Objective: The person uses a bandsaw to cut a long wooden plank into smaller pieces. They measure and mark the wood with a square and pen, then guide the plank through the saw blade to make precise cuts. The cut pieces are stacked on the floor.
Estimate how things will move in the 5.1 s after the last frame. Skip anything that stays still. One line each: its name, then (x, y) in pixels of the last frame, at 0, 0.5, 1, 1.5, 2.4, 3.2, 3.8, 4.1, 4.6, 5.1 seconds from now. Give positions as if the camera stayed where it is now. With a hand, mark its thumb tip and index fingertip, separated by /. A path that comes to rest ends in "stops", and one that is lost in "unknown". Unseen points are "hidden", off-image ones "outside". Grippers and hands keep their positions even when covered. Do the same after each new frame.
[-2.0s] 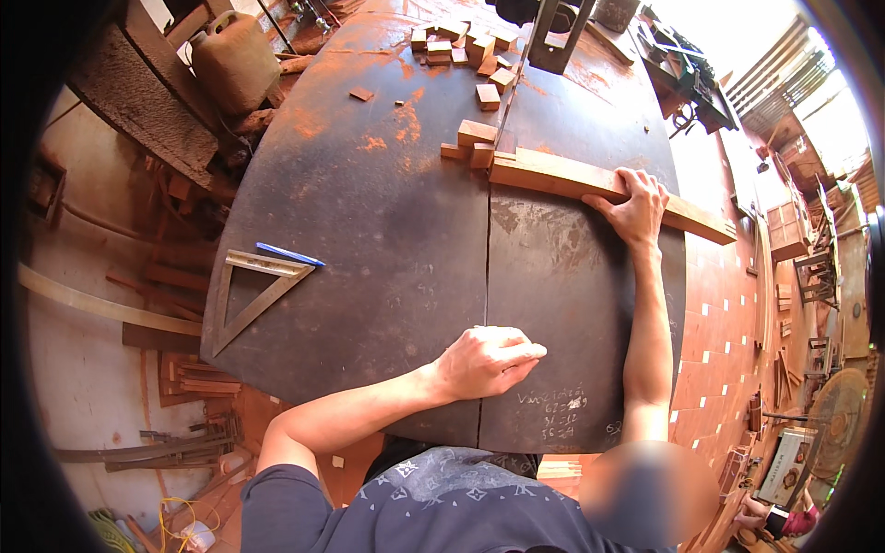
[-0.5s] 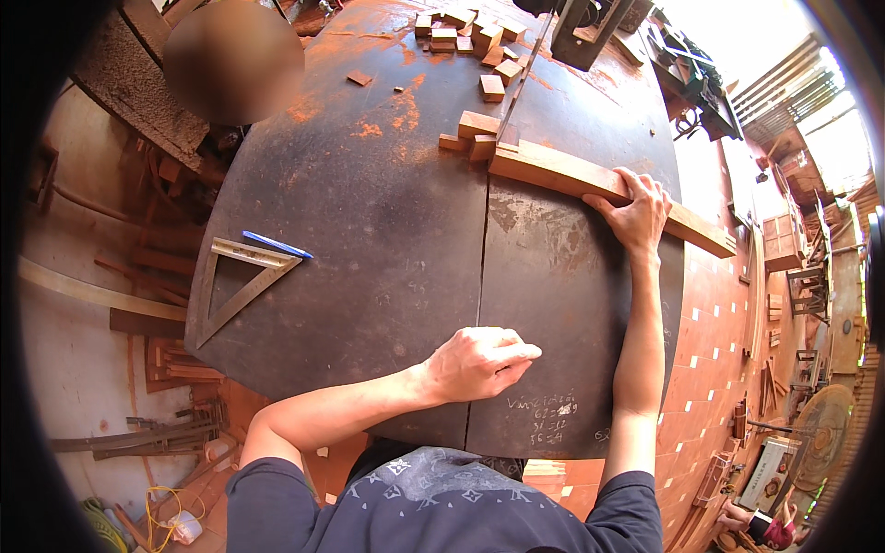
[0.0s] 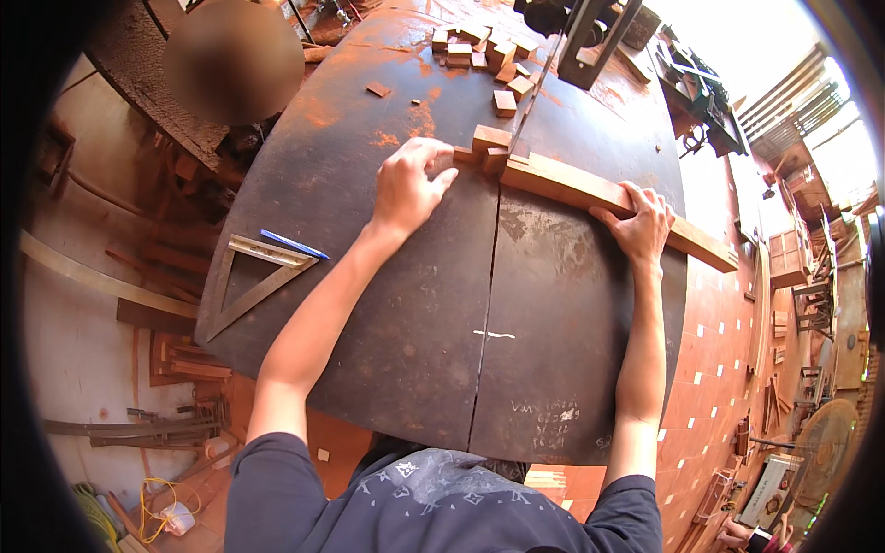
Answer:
long wooden plank: (619, 199) (623, 214) (630, 245) (621, 270) (619, 294) (605, 217) (602, 207) stops
thin wooden offcut: (465, 155) (461, 180) (430, 107) stops
left hand: (454, 177)/(452, 154) (444, 178)/(448, 170) (452, 178)/(452, 144) (476, 249)/(477, 219) (490, 246)/(483, 249) (481, 186)/(477, 181) (485, 177)/(480, 174) stops
right hand: (591, 209)/(624, 185) (597, 222)/(628, 198) (603, 252)/(635, 227) (619, 269)/(642, 258) (602, 306)/(643, 276) (586, 231)/(622, 208) (587, 224)/(623, 202) stops

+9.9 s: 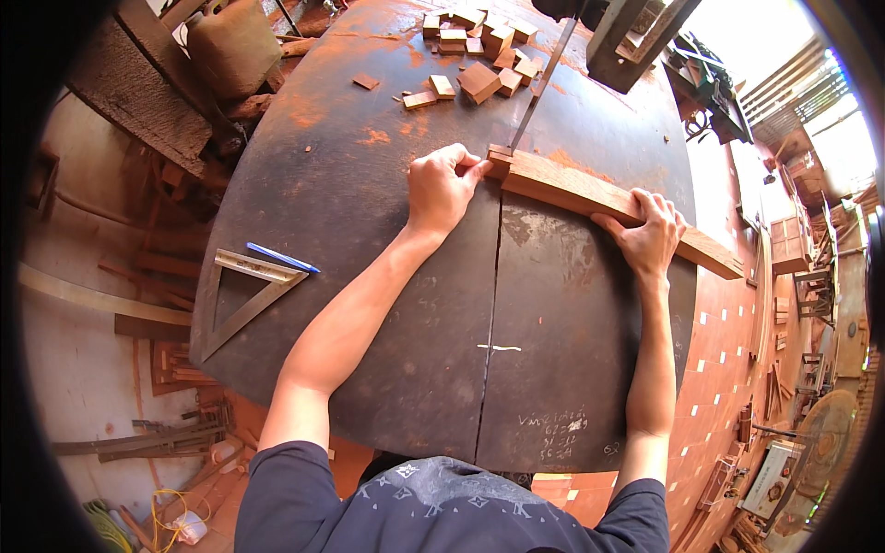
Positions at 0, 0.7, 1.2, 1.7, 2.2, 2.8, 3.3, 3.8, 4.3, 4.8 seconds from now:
long wooden plank: (615, 202) (626, 293) (670, 356) (679, 334) (586, 311) (607, 222) (605, 222) (603, 207) (599, 201) (599, 200)
left hand: (488, 163)/(473, 165) (490, 324)/(499, 305) (555, 457)/(586, 425) (441, 263)/(426, 207) (436, 274)/(438, 260) (458, 194)/(457, 183) (457, 195)/(458, 185) (463, 180)/(461, 174) (464, 177)/(463, 169) (465, 176)/(464, 167)
right hand: (595, 215)/(634, 195) (632, 295)/(669, 264) (700, 298)/(690, 299) (669, 387)/(684, 357) (619, 341)/(626, 308) (621, 238)/(651, 211) (595, 238)/(640, 212) (598, 225)/(638, 204) stops

